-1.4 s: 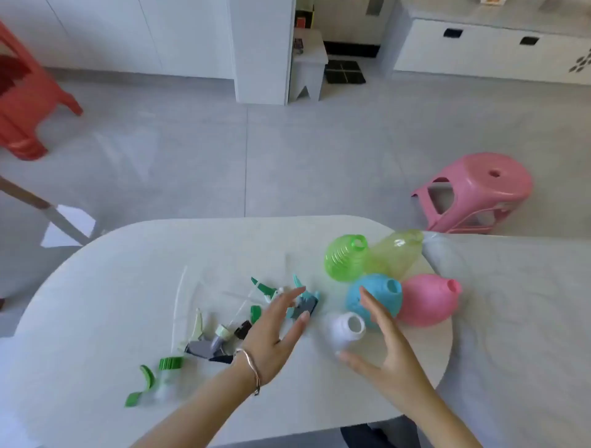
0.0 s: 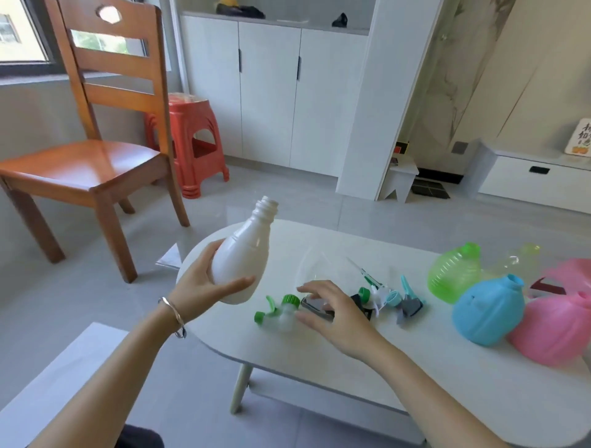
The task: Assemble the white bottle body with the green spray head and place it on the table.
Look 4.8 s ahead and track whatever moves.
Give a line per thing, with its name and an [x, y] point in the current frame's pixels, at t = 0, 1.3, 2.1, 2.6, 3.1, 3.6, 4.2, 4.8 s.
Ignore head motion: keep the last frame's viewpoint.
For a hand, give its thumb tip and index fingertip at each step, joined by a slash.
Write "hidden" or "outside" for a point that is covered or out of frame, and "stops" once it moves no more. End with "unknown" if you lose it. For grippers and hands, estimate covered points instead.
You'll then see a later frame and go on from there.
white bottle body: [243, 256] [281, 258] [287, 258] [307, 275] [312, 273] [313, 266] [311, 268] [316, 256]
green and clear spray head: [280, 313] [413, 237] [443, 238] [400, 246] [399, 243] [398, 235] [395, 234] [402, 231]
left hand: [252, 279]/[239, 239] [287, 284]/[275, 241] [289, 285]/[276, 243] [302, 303]/[297, 253] [300, 259]/[304, 245] [302, 255]/[309, 253] [285, 243]/[301, 260] [305, 261]/[303, 248]
right hand: [293, 310]/[293, 289] [398, 237]/[399, 229] [429, 235]/[429, 231] [384, 252]/[386, 243] [377, 262]/[376, 245] [377, 250]/[370, 246] [376, 249]/[371, 249] [383, 245]/[376, 241]

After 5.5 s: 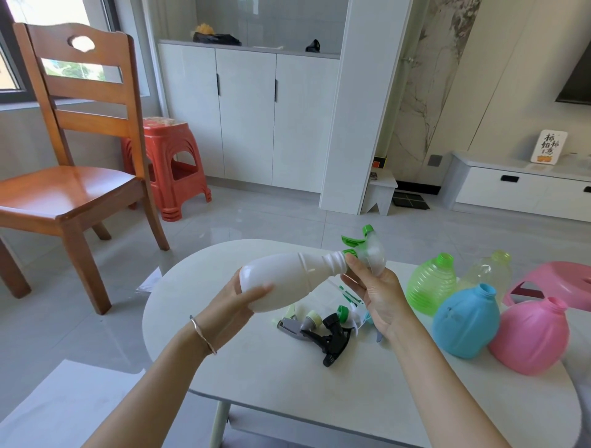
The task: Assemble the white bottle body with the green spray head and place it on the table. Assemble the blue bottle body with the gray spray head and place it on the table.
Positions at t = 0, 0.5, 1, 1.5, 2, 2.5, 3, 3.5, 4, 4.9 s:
white bottle body: [284, 278] [288, 282] [284, 284] [292, 309] [275, 300] [218, 239] [208, 239] stops
green and clear spray head: [368, 248] [366, 247] [363, 245] [338, 234] [317, 228] [249, 183] [212, 189] [207, 190] [201, 189] [201, 189]
blue bottle body: [466, 321] [466, 321] [466, 321] [466, 321] [466, 321] [466, 321] [466, 321] [466, 321] [466, 321] [453, 319]
left hand: [271, 281]/[277, 265] [275, 279]/[271, 265] [272, 292]/[268, 270] [294, 325]/[299, 297] [278, 322]/[276, 284] [226, 257]/[210, 230] [210, 256]/[201, 236] [209, 256]/[198, 236] [192, 249]/[180, 234] [455, 332]/[433, 290]
right hand: [349, 258]/[345, 254] [347, 257]/[345, 254] [347, 253]/[342, 250] [333, 247]/[319, 240] [307, 245]/[296, 235] [208, 246]/[225, 227] [196, 248]/[212, 229] [195, 248]/[212, 226] [248, 231]/[259, 217] [467, 304]/[487, 288]

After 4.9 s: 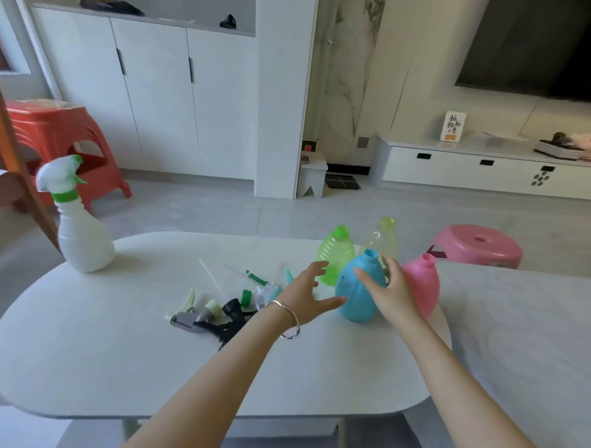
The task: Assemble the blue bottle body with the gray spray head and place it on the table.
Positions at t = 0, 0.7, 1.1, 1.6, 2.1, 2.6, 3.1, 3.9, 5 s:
blue bottle body: [360, 286] [336, 269] [231, 253] [195, 276] [192, 270] [173, 273] [168, 275] [203, 289] [221, 267]
gray spray head with blue trigger: [285, 281] [285, 281] [285, 281] [288, 298] [287, 263] [294, 246] [286, 244] [258, 249] [269, 230]
left hand: [344, 298]/[328, 261] [348, 293]/[325, 248] [236, 272]/[213, 233] [189, 293]/[174, 255] [186, 284]/[171, 252] [167, 286]/[150, 254] [160, 290]/[142, 257] [183, 310]/[182, 260] [177, 267]/[184, 253]
right hand: [354, 270]/[374, 253] [343, 265]/[354, 248] [285, 263]/[285, 250] [276, 322]/[278, 288] [286, 241]/[271, 250] [282, 244]/[282, 245] [278, 236]/[277, 245] [239, 253]/[242, 249] [235, 234]/[238, 227]

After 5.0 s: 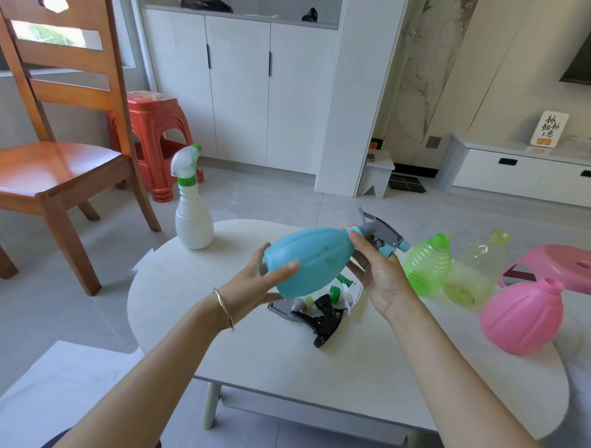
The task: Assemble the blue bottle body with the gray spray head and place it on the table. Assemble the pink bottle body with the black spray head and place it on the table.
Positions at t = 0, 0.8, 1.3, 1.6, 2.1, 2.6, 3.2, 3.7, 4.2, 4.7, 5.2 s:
blue bottle body: [309, 260] [302, 265] [297, 256] [291, 262] [276, 259] [245, 233] [232, 224] stops
gray spray head with blue trigger: [380, 233] [370, 234] [367, 232] [360, 229] [342, 221] [288, 199] [240, 175] [229, 181] stops
left hand: [297, 259]/[290, 245] [287, 257]/[294, 252] [292, 272]/[278, 244] [278, 257]/[286, 254] [263, 250]/[275, 246] [252, 254]/[226, 221] [177, 231]/[159, 216] [178, 230]/[160, 217] [181, 224]/[170, 212] [284, 253]/[280, 238] [392, 291]/[383, 256]
right hand: [353, 234]/[349, 227] [342, 234]/[339, 226] [342, 231]/[339, 222] [335, 231]/[331, 221] [318, 228]/[316, 217] [250, 226]/[254, 225] [220, 228]/[238, 204] [216, 237]/[233, 206] [220, 231]/[245, 199] [350, 248]/[360, 220] [491, 299]/[539, 262]

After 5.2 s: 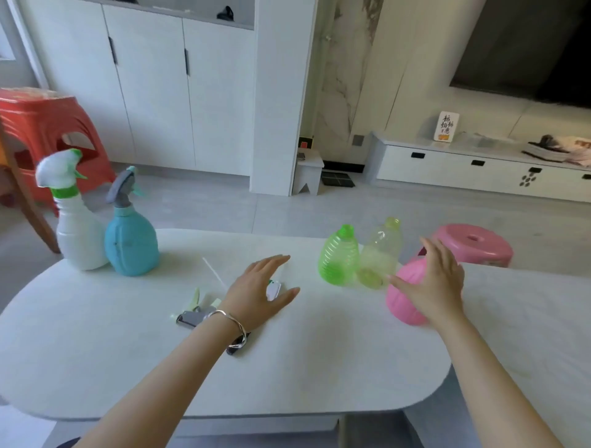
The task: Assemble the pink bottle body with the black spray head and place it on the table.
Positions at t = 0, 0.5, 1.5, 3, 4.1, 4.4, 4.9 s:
pink bottle body: [409, 292] [412, 292] [162, 263] [152, 273] [198, 289] [200, 258] [203, 272]
black spray head: [237, 345] [237, 345] [237, 345] [297, 242] [260, 225] [272, 217] [268, 225]
left hand: [298, 285]/[290, 252] [320, 299]/[313, 265] [177, 299]/[150, 243] [165, 310]/[140, 254] [170, 264]/[205, 294] [176, 254]/[193, 252] [173, 249]/[199, 253]
right hand: [387, 278]/[421, 241] [396, 289]/[424, 263] [230, 328]/[235, 288] [284, 236]/[278, 240] [244, 259]/[241, 242] [252, 246]/[251, 231] [250, 246]/[250, 238]

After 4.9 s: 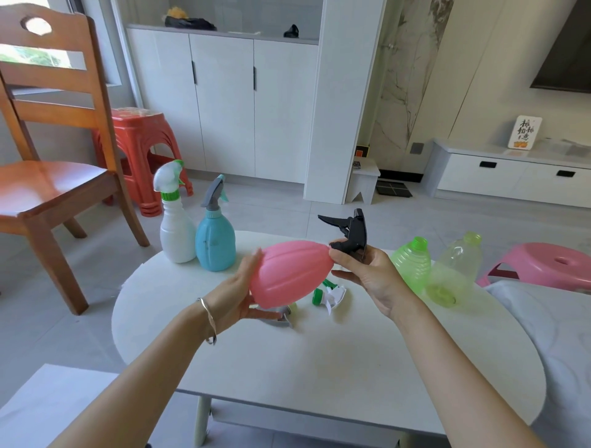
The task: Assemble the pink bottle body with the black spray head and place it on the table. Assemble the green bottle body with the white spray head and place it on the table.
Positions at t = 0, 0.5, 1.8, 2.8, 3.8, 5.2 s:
pink bottle body: [290, 273] [287, 261] [160, 252] [141, 265] [149, 265] [149, 265]
black spray head: [351, 234] [353, 229] [182, 194] [147, 214] [140, 212] [140, 212]
green ribbed bottle body: [411, 264] [411, 264] [411, 264] [411, 264] [411, 264] [388, 265]
left hand: [265, 250]/[282, 256] [273, 261]/[271, 243] [147, 248]/[151, 228] [144, 263]/[135, 242] [234, 253]/[228, 244] [334, 282]/[318, 245]
right hand: [331, 253]/[330, 245] [336, 246]/[330, 238] [157, 271]/[186, 220] [141, 271]/[162, 237] [311, 262]/[313, 233] [382, 258]/[405, 230]

